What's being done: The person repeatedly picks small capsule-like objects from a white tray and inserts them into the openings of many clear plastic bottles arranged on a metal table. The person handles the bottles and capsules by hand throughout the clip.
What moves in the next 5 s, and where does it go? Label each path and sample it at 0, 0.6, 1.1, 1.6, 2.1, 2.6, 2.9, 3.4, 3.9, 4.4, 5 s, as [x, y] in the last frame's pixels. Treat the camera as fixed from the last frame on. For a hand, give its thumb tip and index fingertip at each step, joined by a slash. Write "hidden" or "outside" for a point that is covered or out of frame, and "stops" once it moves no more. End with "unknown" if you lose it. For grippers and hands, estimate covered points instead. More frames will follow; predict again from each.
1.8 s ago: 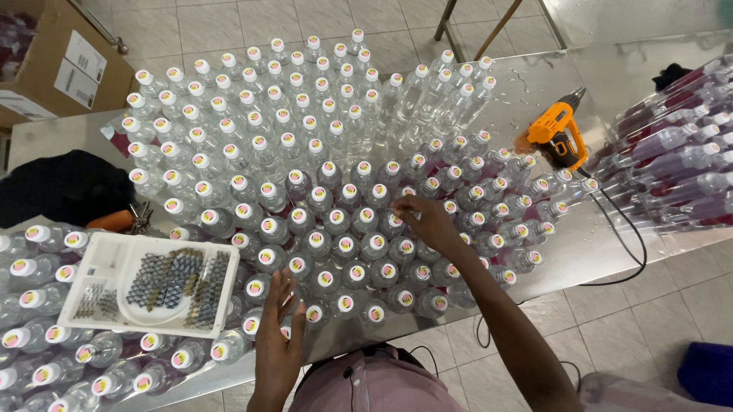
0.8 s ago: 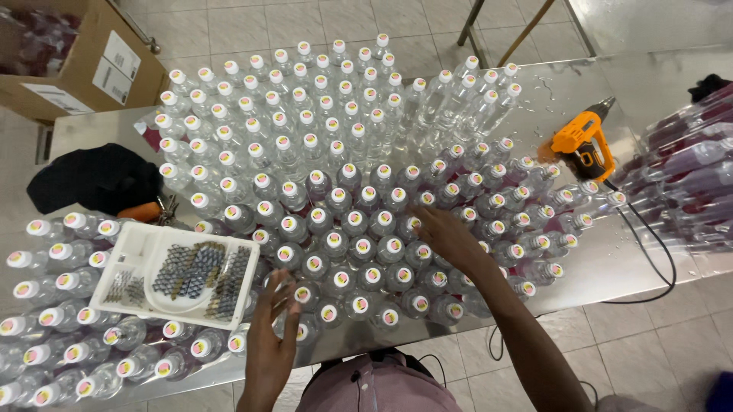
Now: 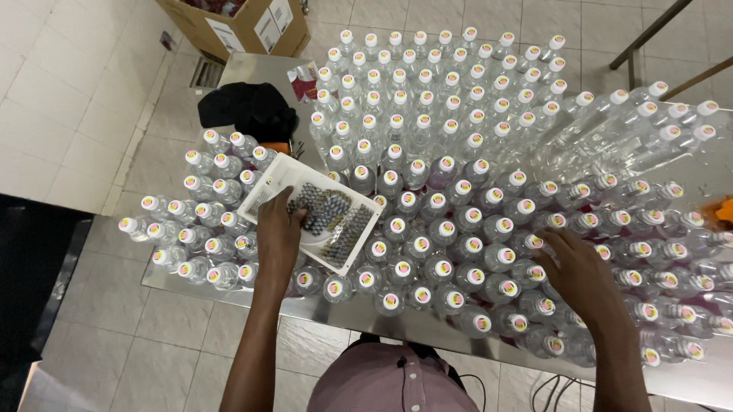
clear plastic cap seal band: hidden hidden [288, 208] [309, 217] [438, 263] [568, 283] [582, 295] [612, 269] [710, 246] [660, 176] [647, 198]
left hand: [301, 212]/[290, 188] [310, 218]/[297, 192] [291, 208]/[292, 198] [307, 213]/[313, 204] [411, 244]/[411, 240] [481, 299]/[488, 289] [488, 294]/[487, 277] [484, 265]/[478, 258] [472, 260]/[467, 252] [453, 268]/[450, 262] [440, 271]/[438, 264]
right hand: [537, 255]/[536, 237] [530, 277]/[530, 259] [523, 285]/[522, 266] [450, 274]/[445, 261] [437, 263]/[419, 259] [492, 283]/[490, 273] [494, 298]/[497, 274] [508, 267]/[514, 257] [538, 247]/[541, 235] [540, 190]/[535, 180] [541, 210]/[536, 203]

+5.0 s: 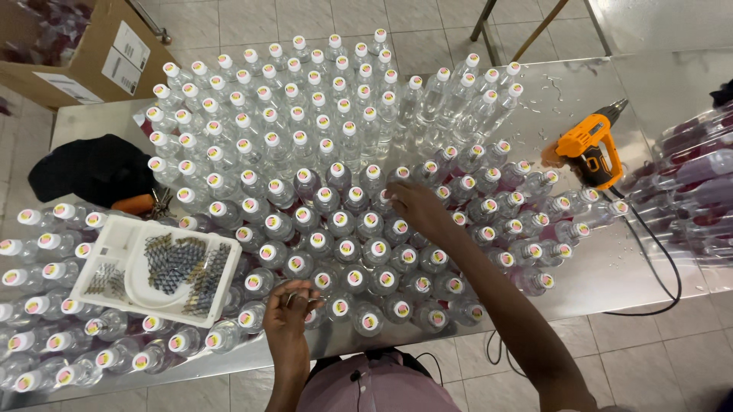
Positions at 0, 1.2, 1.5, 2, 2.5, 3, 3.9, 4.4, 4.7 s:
clear plastic cap seal band: [386, 195] [374, 197] [367, 195] [354, 196] [287, 233] [287, 233] hidden hidden hidden
clear plastic cap seal band: hidden hidden hidden hidden hidden hidden [223, 270] [358, 161] [364, 149]
left hand: [302, 292]/[301, 286] [299, 295]/[298, 288] [291, 296]/[290, 289] [245, 294]/[246, 288] [138, 283]/[133, 263] [152, 275]/[154, 259] [224, 295]/[222, 272] [219, 306]/[226, 290] [207, 310]/[208, 295]
right hand: [391, 201]/[387, 196] [389, 213]/[384, 198] [388, 212]/[384, 200] [388, 206]/[386, 195] [384, 210]/[376, 188] [356, 239]/[350, 219] [227, 278]/[231, 260] [354, 164]/[358, 154] [364, 148]/[364, 143]

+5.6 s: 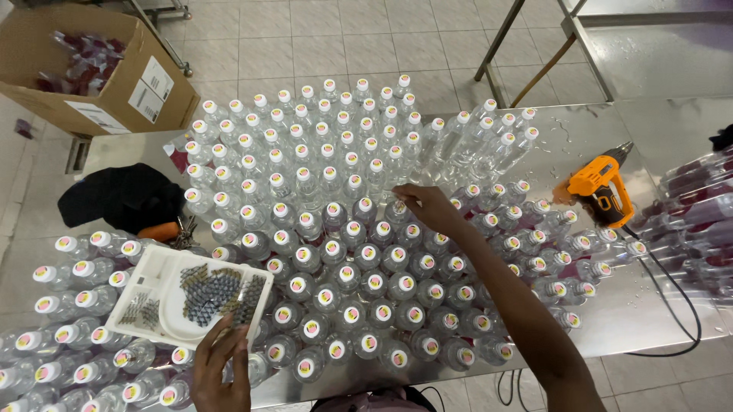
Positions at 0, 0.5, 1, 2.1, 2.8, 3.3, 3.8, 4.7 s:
clear plastic cap seal band: hidden hidden hidden [267, 315] [362, 201] [363, 201] [361, 205] hidden
left hand: [242, 343]/[243, 328] [197, 342]/[203, 327] [195, 315]/[189, 286] [268, 339]/[270, 309] [257, 364]/[249, 331] [213, 362]/[203, 334] [178, 341]/[173, 315] [180, 310]/[176, 293]
right hand: [402, 198]/[393, 191] [392, 214]/[390, 198] [401, 217]/[394, 204] [265, 332]/[278, 299] [362, 199]/[365, 192] [364, 197]/[359, 191] [358, 210]/[360, 191] [305, 285]/[305, 268]

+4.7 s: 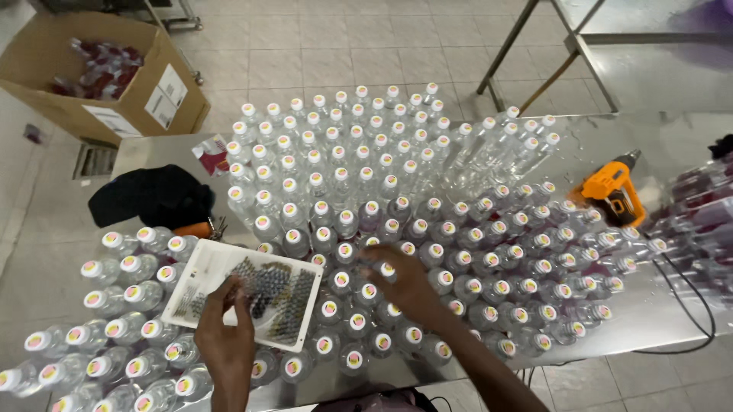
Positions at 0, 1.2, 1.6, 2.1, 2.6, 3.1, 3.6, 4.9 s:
clear plastic cap seal band: [240, 284] [416, 204] [411, 220] [417, 224] [416, 223] hidden hidden hidden
clear plastic cap seal band: hidden hidden hidden hidden hidden [281, 293] [362, 294] [382, 314]
left hand: [243, 294]/[238, 277] [308, 335]/[274, 298] [254, 331]/[217, 302] [226, 294]/[223, 271] [234, 285]/[230, 264] [284, 296]/[277, 285] [356, 306]/[353, 291] [367, 320]/[358, 309]
right hand: [366, 269]/[360, 254] [416, 208]/[416, 200] [416, 223]/[408, 214] [420, 233]/[412, 210] [420, 234]/[411, 217] [377, 277]/[373, 266] [368, 297]/[367, 283] [384, 314]/[390, 295]

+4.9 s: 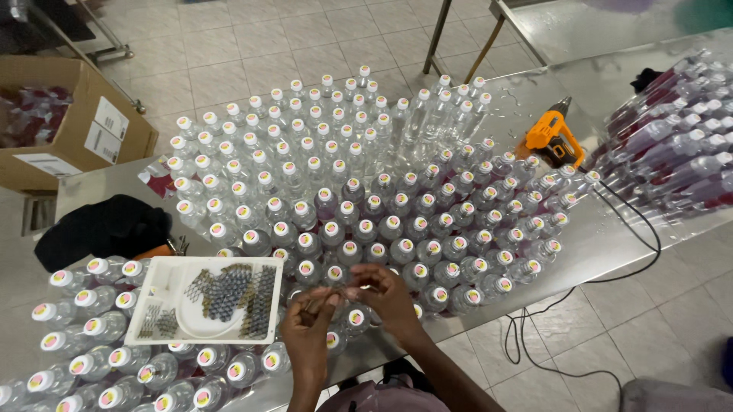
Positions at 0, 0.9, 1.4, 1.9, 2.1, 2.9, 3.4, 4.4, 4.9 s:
clear plastic cap seal band: [346, 291] [394, 230] [393, 206] [393, 211] [395, 215] [391, 224] [391, 224] hidden hidden
clear plastic cap seal band: hidden hidden hidden hidden hidden hidden hidden [309, 277] [339, 290]
left hand: [333, 300]/[323, 292] [349, 320]/[355, 300] [280, 335]/[280, 318] [280, 336]/[279, 319] [278, 335]/[278, 319] [210, 308]/[199, 289] [198, 302]/[189, 277] [304, 290]/[302, 274] [326, 298]/[324, 287]
right hand: [349, 291]/[352, 272] [392, 231]/[397, 225] [390, 209]/[392, 198] [393, 218]/[389, 211] [394, 222]/[394, 222] [399, 235]/[393, 219] [396, 241]/[397, 222] [321, 281]/[318, 257] [354, 282]/[349, 269]

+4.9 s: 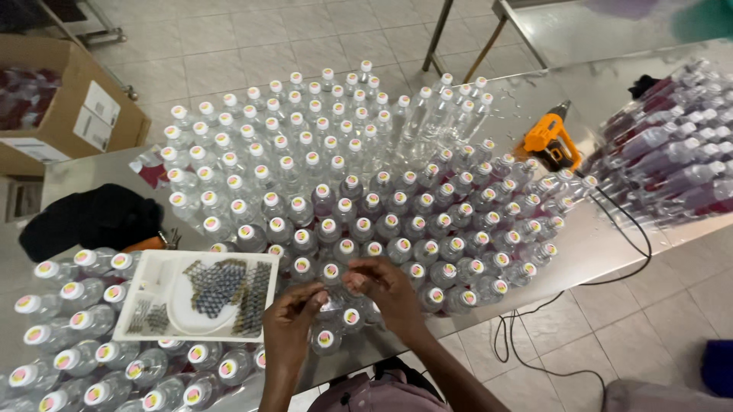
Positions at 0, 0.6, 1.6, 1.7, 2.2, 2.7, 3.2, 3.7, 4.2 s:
clear plastic cap seal band: [338, 288] [384, 283] [406, 244] stops
left hand: [325, 295]/[323, 284] [379, 308]/[388, 295] [319, 326]/[330, 314] [319, 326]/[329, 313] [311, 328]/[322, 314] [297, 325]/[307, 313] [376, 289]/[381, 274] [408, 256]/[407, 248] [404, 254]/[400, 242]
right hand: [354, 281]/[349, 267] [386, 289]/[384, 279] [404, 247]/[404, 240] [405, 246]/[407, 244] [410, 252]/[401, 240] [406, 258]/[397, 241] [407, 260]/[399, 241] [417, 256]/[406, 239] [412, 256]/[402, 237]

